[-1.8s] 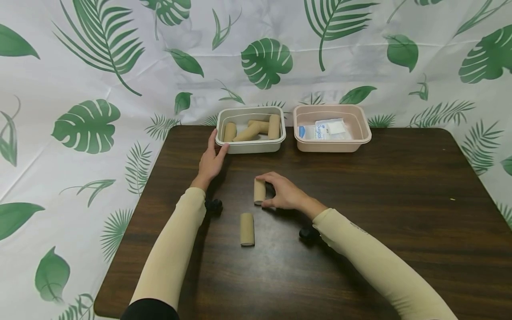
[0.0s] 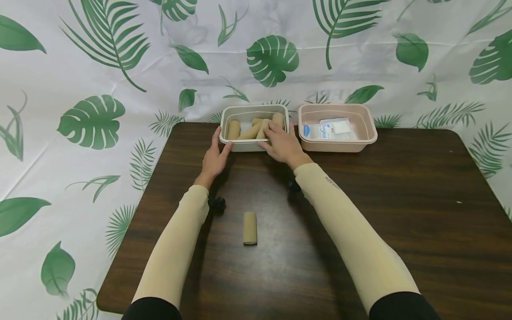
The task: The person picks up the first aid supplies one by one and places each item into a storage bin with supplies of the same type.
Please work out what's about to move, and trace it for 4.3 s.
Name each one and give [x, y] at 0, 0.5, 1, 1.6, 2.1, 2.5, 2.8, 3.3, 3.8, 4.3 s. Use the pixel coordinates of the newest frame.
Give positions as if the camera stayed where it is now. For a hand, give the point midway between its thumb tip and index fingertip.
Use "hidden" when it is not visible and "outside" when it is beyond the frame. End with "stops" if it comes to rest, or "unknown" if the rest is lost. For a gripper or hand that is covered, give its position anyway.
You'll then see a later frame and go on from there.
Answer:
tan bandage roll: [250, 228] [250, 228] [250, 228] [250, 228] [249, 229] [248, 218] [250, 186] [250, 145] [241, 117] [245, 121]
right hand: [264, 135] [264, 136] [259, 157] [251, 225] [250, 230] [249, 218] [252, 187] [251, 145] [253, 133] [261, 139]

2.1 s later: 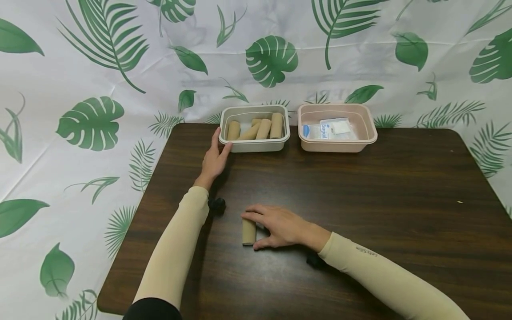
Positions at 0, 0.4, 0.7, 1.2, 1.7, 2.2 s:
tan bandage roll: [249, 229] [248, 219] [250, 187] [249, 145] [240, 118] [244, 122]
right hand: [250, 230] [248, 219] [251, 188] [251, 145] [252, 133] [260, 139]

